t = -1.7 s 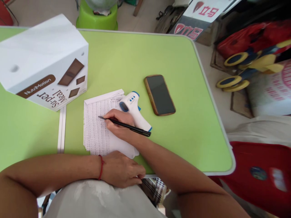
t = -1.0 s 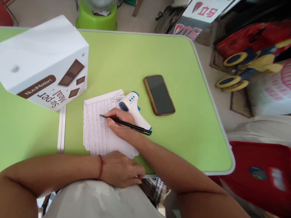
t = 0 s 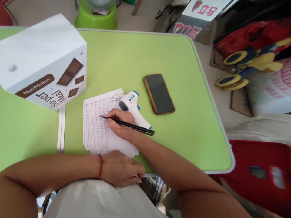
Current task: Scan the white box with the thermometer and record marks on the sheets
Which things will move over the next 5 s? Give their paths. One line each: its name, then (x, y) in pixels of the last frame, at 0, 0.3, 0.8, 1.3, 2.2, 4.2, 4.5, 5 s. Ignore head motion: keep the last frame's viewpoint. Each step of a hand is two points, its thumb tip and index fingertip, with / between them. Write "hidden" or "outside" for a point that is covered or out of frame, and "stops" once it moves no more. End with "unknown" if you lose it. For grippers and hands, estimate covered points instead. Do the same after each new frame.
white NutriMotion box: (45, 63) (45, 63) (45, 63) (45, 63) (45, 63) (59, 70) (73, 76) (90, 88)
white and blue infrared thermometer: (134, 110) (134, 110) (134, 110) (134, 110) (134, 110) (130, 99) (117, 132) (108, 135)
black pen: (128, 124) (124, 125) (124, 126) (125, 125) (127, 124) (111, 128) (111, 128) hidden
left hand: (140, 181)/(138, 177) (140, 181)/(138, 178) (140, 181)/(138, 177) (140, 182)/(138, 178) (139, 181)/(138, 178) (66, 100)/(44, 82) (74, 103)/(60, 89) (84, 110)/(76, 94)
right hand: (109, 119)/(106, 120) (106, 121)/(101, 122) (107, 122)/(102, 123) (108, 121)/(104, 123) (108, 120)/(104, 121) (126, 108)/(131, 103) (103, 140)/(107, 130) (94, 143)/(99, 138)

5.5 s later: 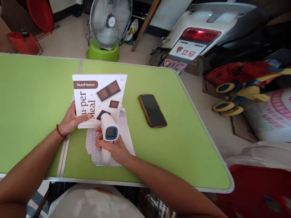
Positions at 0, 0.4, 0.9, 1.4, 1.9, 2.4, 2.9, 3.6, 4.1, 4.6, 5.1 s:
white NutriMotion box: (100, 100) (100, 100) (100, 100) (100, 100) (100, 100) (100, 100) (100, 100) (80, 85) (78, 83) stops
white and blue infrared thermometer: (109, 132) (109, 132) (109, 132) (109, 132) (109, 133) (109, 133) (109, 133) (123, 114) (128, 116) stops
black pen: (115, 139) (115, 139) (115, 139) (115, 139) (115, 139) (115, 139) (115, 139) (115, 139) (115, 139) (111, 128) (129, 136)
left hand: (93, 116)/(87, 105) (92, 116)/(88, 105) (93, 116)/(87, 105) (93, 116)/(87, 105) (93, 116)/(87, 104) (93, 116)/(87, 104) (92, 116)/(86, 103) (82, 107)/(68, 90) (81, 105)/(55, 82) (104, 135)/(104, 112) (102, 144)/(101, 114)
right hand: (96, 143)/(96, 132) (97, 142)/(97, 139) (97, 142)/(98, 139) (97, 142)/(99, 142) (98, 142)/(100, 143) (97, 143)/(100, 142) (98, 142)/(98, 139) (121, 120)/(123, 115) (111, 127)/(111, 120) (114, 120)/(106, 115) (113, 123)/(108, 126)

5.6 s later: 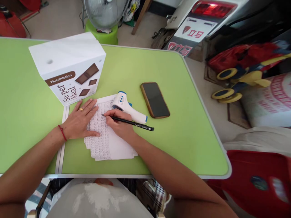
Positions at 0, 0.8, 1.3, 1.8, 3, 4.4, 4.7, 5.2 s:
right hand: (107, 118)/(104, 117) (108, 116)/(108, 117) (107, 117)/(108, 118) (107, 117)/(107, 118) (108, 116)/(108, 118) (111, 112)/(111, 117) (111, 113)/(113, 118) (106, 116)/(106, 120)

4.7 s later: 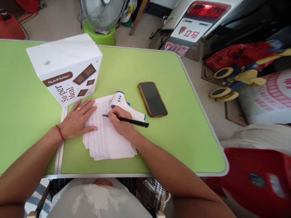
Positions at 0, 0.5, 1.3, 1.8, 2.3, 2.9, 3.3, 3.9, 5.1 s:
black pen: (126, 120) (122, 124) (121, 124) (121, 123) (122, 122) (122, 123) (123, 122) (125, 121) (110, 138)
right hand: (109, 113)/(111, 118) (104, 116)/(104, 120) (104, 117)/(105, 121) (104, 116)/(105, 120) (104, 116)/(106, 120) (105, 115)/(107, 119) (105, 116)/(107, 120) (108, 114)/(109, 118) (102, 125)/(97, 126)

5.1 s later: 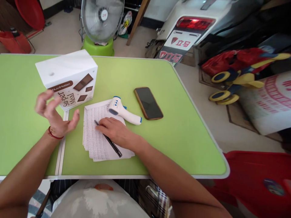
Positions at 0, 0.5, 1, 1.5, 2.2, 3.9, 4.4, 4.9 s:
white NutriMotion box: (69, 79) (77, 85) (84, 90) (93, 96) (93, 96) (83, 87) hidden hidden
white and blue infrared thermometer: (123, 111) (119, 109) (114, 115) (104, 126) (104, 127) (105, 120) (118, 109) (116, 109)
right hand: (102, 128)/(97, 130) (121, 117)/(121, 108) unknown

